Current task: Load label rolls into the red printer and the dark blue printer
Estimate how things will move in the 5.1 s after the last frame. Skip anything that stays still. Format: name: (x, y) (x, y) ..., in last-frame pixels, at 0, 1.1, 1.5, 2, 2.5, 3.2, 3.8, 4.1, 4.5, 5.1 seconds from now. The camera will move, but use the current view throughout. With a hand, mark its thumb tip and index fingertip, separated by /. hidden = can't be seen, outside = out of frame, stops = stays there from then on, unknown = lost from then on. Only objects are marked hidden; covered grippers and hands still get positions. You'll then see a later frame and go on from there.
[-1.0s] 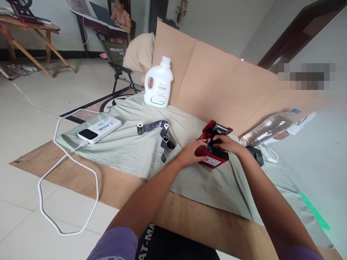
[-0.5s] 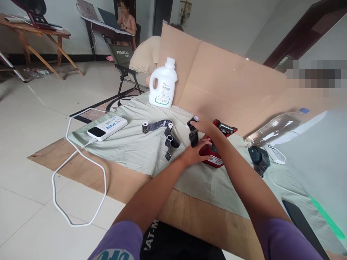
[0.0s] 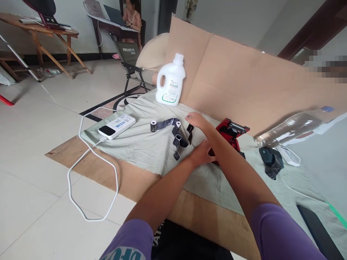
red label printer: (228, 143) (228, 147) (226, 148) (226, 148) (226, 148) (226, 148) (226, 148) (226, 148) (230, 148) (225, 149)
black label roll: (154, 126) (154, 126) (220, 125) (241, 149) (234, 150) (228, 146) (226, 150) (227, 151) (231, 154) (231, 159)
left hand: (220, 157)/(221, 146) (222, 158)/(223, 145) (221, 150)/(221, 141) (223, 150)/(221, 148) (215, 142)/(211, 153) (226, 155)/(222, 162) (234, 160)/(223, 172) (231, 159)/(221, 169) (231, 161)/(221, 171) (233, 164)/(227, 173)
right hand: (184, 119)/(186, 121) (155, 125)/(151, 122) (226, 130)/(223, 121) (245, 145)/(233, 133) (242, 149)/(234, 136) (233, 144)/(238, 137) (231, 145)/(228, 141) (231, 147)/(225, 143) (239, 136)/(235, 137) (241, 140)/(240, 131)

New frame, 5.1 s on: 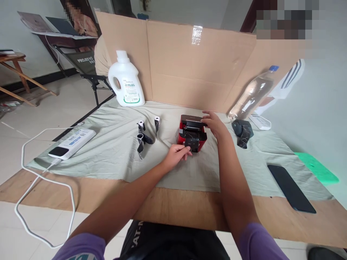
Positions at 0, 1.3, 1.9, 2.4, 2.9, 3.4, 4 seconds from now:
left hand: (192, 147)/(191, 156) (174, 138)/(183, 129) (174, 140)/(182, 128) (174, 141)/(181, 129) (174, 142)/(179, 127) (174, 142)/(180, 128) (176, 137)/(180, 127)
right hand: (201, 121)/(201, 112) (201, 131)/(196, 122) stops

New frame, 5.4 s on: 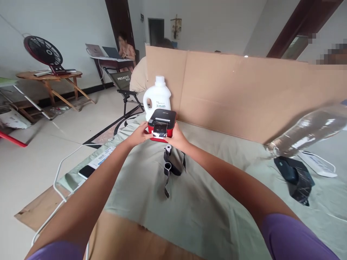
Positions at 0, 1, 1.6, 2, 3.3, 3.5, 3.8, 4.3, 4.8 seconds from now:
dark blue label printer: (293, 173) (293, 173) (295, 174) (263, 176) (226, 177) stops
black label roll: hidden hidden hidden hidden (252, 209) (254, 213) (251, 214) (252, 228) (252, 228)
left hand: (157, 134)/(157, 127) (202, 138)/(203, 133) (258, 223)/(257, 221) (236, 191)/(233, 180) (211, 175)/(215, 170) (212, 176)/(215, 170) (211, 176)/(217, 171) (210, 177)/(217, 173) (205, 180)/(216, 172)
right hand: (164, 137)/(167, 123) (272, 179)/(273, 174) (285, 174)/(315, 176) (258, 183)/(280, 172) (252, 188)/(250, 183) (247, 196)/(249, 190) (246, 207)/(245, 199) (245, 182)/(242, 175) (242, 182)/(237, 178)

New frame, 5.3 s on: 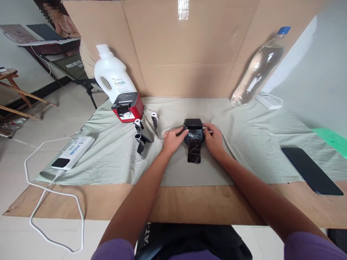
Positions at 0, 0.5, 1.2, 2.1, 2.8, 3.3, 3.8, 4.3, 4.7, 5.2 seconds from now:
dark blue label printer: (194, 133) (191, 132) (179, 130) (200, 132) stops
black label roll: (194, 151) (194, 151) (190, 130) (195, 129) (194, 128) (195, 127) (194, 128) (196, 126) (186, 116) (177, 114)
left hand: (186, 130)/(186, 127) (189, 132)/(187, 127) (183, 127)/(186, 135) (180, 127)/(185, 129) (179, 126)/(185, 129) (180, 126)/(186, 129) (180, 127)/(186, 129) (181, 127)/(186, 130) (172, 119)/(169, 109) (173, 123)/(164, 108)
right hand: (206, 129)/(201, 125) (201, 126)/(198, 118) (200, 126)/(195, 122) (200, 126)/(195, 125) (199, 127)/(196, 124) (200, 127)/(197, 124) (200, 126)/(196, 124) (202, 125)/(196, 121) (191, 117)/(187, 114) (180, 118)/(177, 116)

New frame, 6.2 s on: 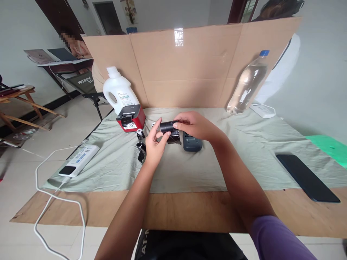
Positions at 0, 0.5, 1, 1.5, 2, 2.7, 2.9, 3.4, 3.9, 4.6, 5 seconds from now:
black label roll with long white core: (153, 126) (153, 126) (153, 126) (153, 126) (153, 126) (153, 126) (153, 126) (157, 128) (171, 125) (178, 140) (180, 131)
black label roll: (169, 127) (172, 130) (171, 131) (167, 132) (121, 132) (129, 133) (128, 134) (126, 137) stops
left hand: (170, 132)/(161, 119) (170, 133)/(165, 125) (171, 133)/(168, 128) (164, 129)/(161, 127) (127, 132)/(120, 133) (133, 128)/(130, 124) (146, 128)/(147, 123) (157, 130)/(159, 126) (174, 121)/(172, 118) (174, 127)/(177, 130) (173, 131)/(174, 137)
right hand: (175, 124)/(176, 129) (175, 119)/(184, 132) (175, 131)/(176, 134) (174, 123)/(176, 131) (166, 135)/(168, 139) (163, 144)/(163, 147) (165, 141)/(164, 145) (174, 128)/(173, 131) (189, 115)/(187, 118) (174, 137)/(176, 138) (181, 128)/(184, 129)

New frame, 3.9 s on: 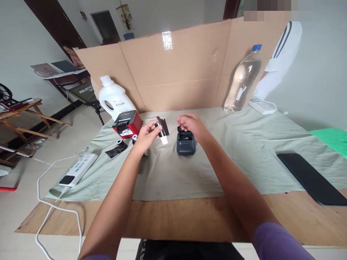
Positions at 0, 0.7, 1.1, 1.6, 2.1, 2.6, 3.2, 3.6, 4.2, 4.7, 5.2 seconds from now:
black label roll with long white core: (162, 131) (169, 145) (172, 135) (176, 134) (167, 141) (160, 148) (173, 136) (173, 134) (176, 133) (179, 131) (173, 133)
left hand: (164, 127)/(163, 123) (165, 133)/(170, 135) (166, 136)/(168, 141) (167, 137)/(169, 140) (154, 136)/(162, 135) (156, 137)/(165, 135) (164, 137)/(168, 139) (167, 138)/(167, 140) (163, 133)/(161, 136) (166, 127)/(164, 129) (162, 121)/(174, 123)
right hand: (180, 119)/(178, 122) (166, 143)/(169, 143) (173, 132)/(176, 133) (180, 130)/(181, 129) (171, 133)/(172, 137) (159, 139)/(161, 145) (174, 118)/(180, 127) (176, 119)/(180, 128) (177, 124)/(181, 131) (185, 132)/(183, 132) (175, 121)/(173, 126)

